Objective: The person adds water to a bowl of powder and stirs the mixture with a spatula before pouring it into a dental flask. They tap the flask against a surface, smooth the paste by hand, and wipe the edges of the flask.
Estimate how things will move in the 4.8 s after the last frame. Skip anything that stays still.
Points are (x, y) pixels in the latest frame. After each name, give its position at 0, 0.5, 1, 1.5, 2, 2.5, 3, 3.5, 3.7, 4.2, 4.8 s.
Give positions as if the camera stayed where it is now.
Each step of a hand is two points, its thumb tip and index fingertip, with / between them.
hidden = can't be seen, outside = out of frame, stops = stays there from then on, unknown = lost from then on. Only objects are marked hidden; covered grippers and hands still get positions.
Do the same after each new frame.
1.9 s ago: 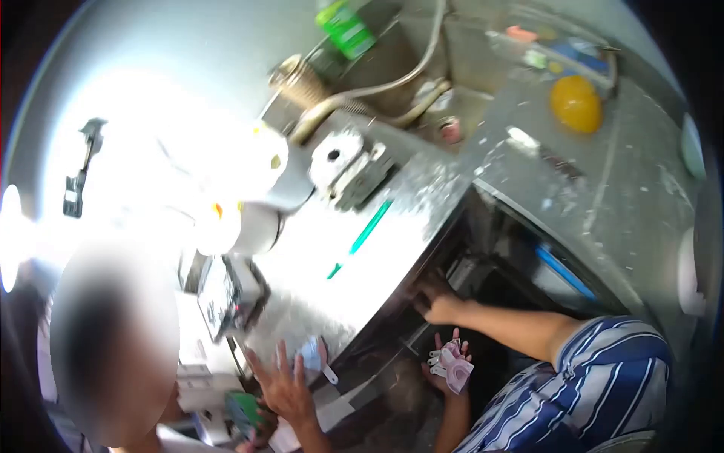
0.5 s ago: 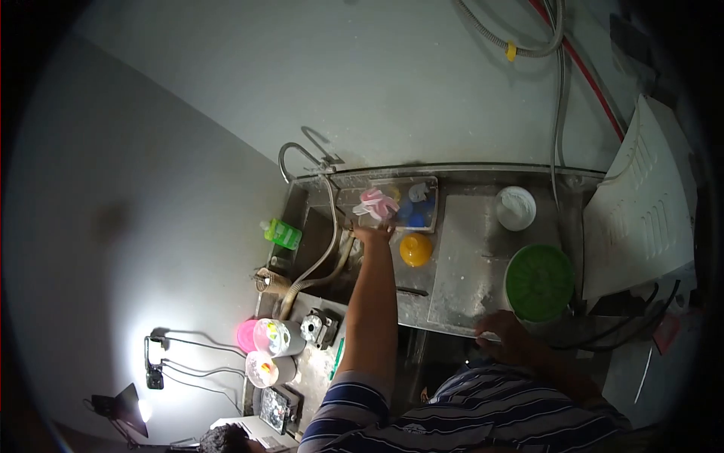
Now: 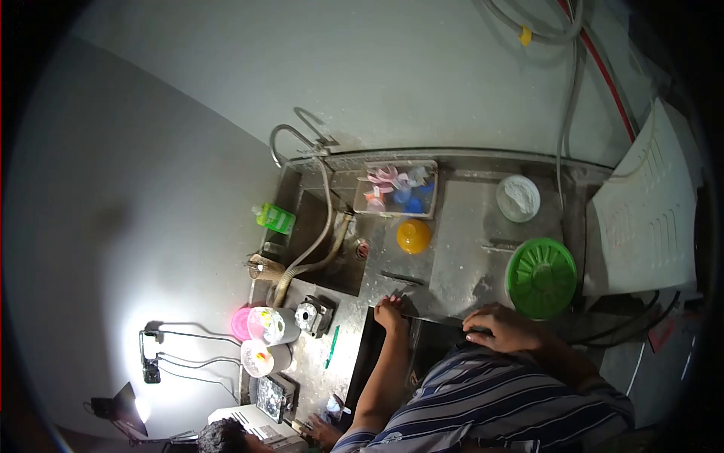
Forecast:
translucent mixing bowl of powder: (518, 198) (518, 198) (518, 198) (518, 198) (518, 198) (518, 198) (519, 187) (458, 215) (403, 311) (357, 372) (314, 368)
left hand: (384, 297)/(386, 295) (449, 294)/(450, 288) (499, 295)/(500, 290) (409, 327)/(409, 318) (383, 347)/(371, 337) (326, 326)/(324, 322) (398, 338)/(400, 334) (388, 336)/(389, 326) (371, 347)/(385, 327) (345, 372)/(352, 358) (297, 381)/(304, 368)
right hand: (472, 338)/(470, 329) (563, 268)/(574, 251) (566, 275)/(575, 261) (549, 246)/(557, 227) (537, 209)/(548, 207) (537, 178)/(548, 183) (529, 173)/(527, 174) (483, 193)/(472, 195) (417, 280)/(412, 284) (354, 348)/(353, 346) (258, 268)/(259, 264)

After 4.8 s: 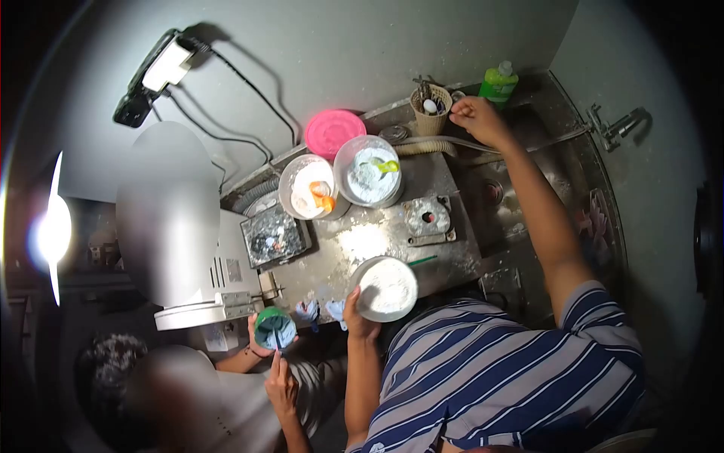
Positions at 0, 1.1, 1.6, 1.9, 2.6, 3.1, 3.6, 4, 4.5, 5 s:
translucent mixing bowl of powder: (384, 289) (377, 265) (381, 262) (400, 259) (420, 246) (458, 222) (525, 192) (525, 189) (554, 183) (553, 184)
metal spatula with dark handle: hidden hidden hidden (547, 228) (603, 153) (601, 153) (597, 182) (607, 160) (581, 185) (558, 186)
left hand: (354, 289)/(372, 274) (346, 264)/(363, 247) (356, 258)/(369, 241) (375, 251)/(389, 237) (402, 232)/(410, 221) (449, 198)/(456, 194) (517, 167)/(521, 171) (519, 160)/(522, 166) (546, 160)/(551, 166) (546, 162)/(551, 170)
right hand: (451, 118)/(455, 116) (499, 175)/(498, 171) (515, 293)/(523, 278) (545, 234)/(544, 230) (603, 150)/(607, 142) (603, 156)/(607, 144) (595, 186)/(601, 182) (605, 158)/(613, 157) (589, 189)/(590, 186) (564, 191)/(563, 193)

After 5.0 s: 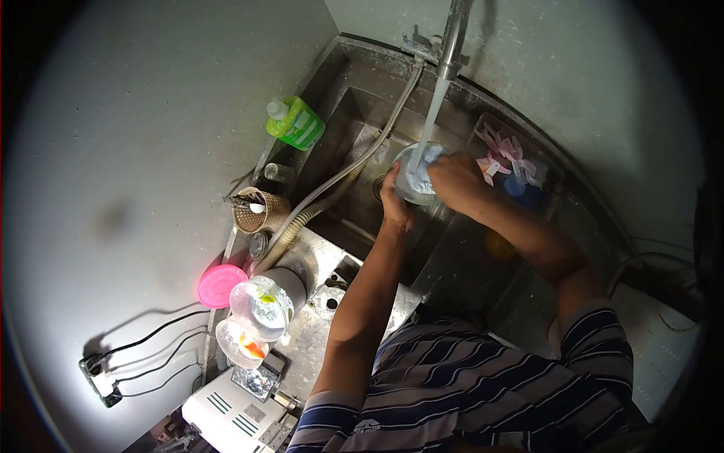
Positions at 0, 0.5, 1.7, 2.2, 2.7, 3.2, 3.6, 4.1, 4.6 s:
translucent mixing bowl of powder: (421, 173) (415, 198) (395, 246) (389, 263) (389, 267) (389, 268) (386, 261) (390, 268) (391, 265)
metal spatula with dark handle: (430, 165) (422, 187) hidden hidden hidden hidden (395, 252) hidden hidden
left hand: (394, 164)/(410, 157) (384, 188)/(403, 180) (364, 238)/(385, 224) (357, 257)/(378, 241) (359, 263)/(380, 247) (361, 264)/(379, 248) (353, 259)/(371, 243) (360, 263)/(379, 246) (359, 261)/(377, 245)
right hand: (437, 176)/(438, 176) (427, 200)/(429, 201) (405, 245)/(403, 240) (393, 268)/(398, 264) (394, 270)/(396, 266) (397, 269)/(398, 264) (401, 260)/(401, 256) (400, 272)/(396, 263) (399, 270)/(398, 265)

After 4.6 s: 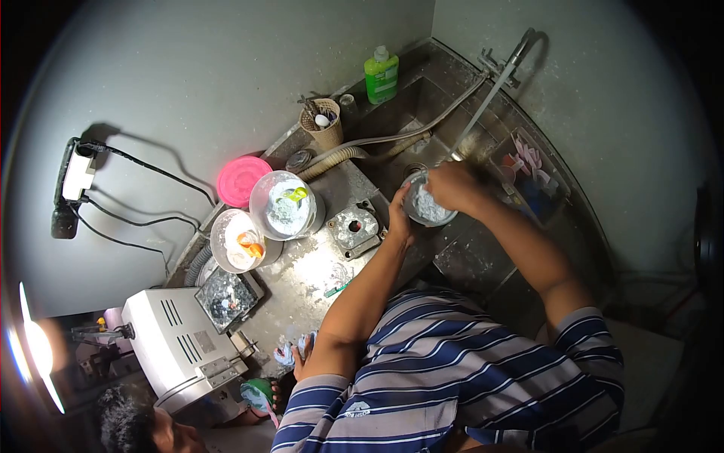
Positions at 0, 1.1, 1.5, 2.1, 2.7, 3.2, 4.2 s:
right hand: (437, 200)/(436, 197) (433, 205)/(438, 199) (432, 201)/(438, 196) (448, 202)/(452, 197) (439, 203)/(440, 192) (440, 196)/(442, 187) (445, 214)/(445, 206)

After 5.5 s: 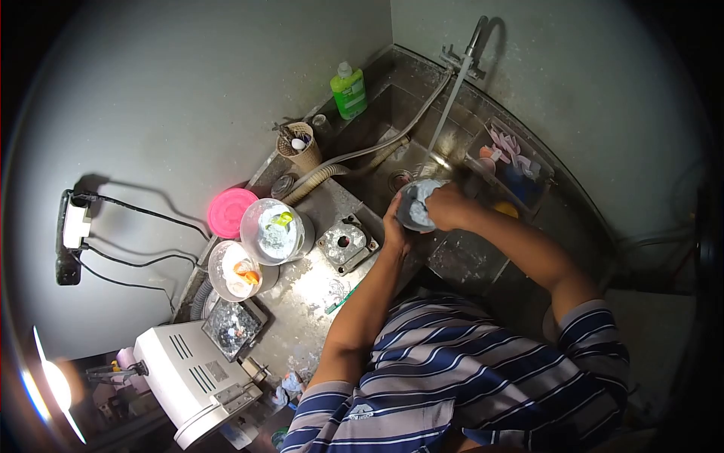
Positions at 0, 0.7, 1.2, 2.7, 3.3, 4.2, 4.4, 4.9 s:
translucent mixing bowl of powder: (423, 205) (387, 205) (373, 190) (422, 209) (417, 210) stops
metal spatula with dark handle: hidden (415, 213) (377, 188) hidden hidden hidden hidden hidden
left hand: (398, 193)/(417, 187) (347, 200)/(370, 188) (349, 194)/(366, 183) (403, 201)/(409, 188) (398, 201)/(406, 192) stops
right hand: (432, 217)/(441, 206) (460, 107)/(458, 109) (388, 203)/(388, 192) (421, 210)/(427, 200) (415, 208)/(424, 202) (417, 209)/(424, 203) (415, 214)/(423, 208) (411, 206)/(420, 200)

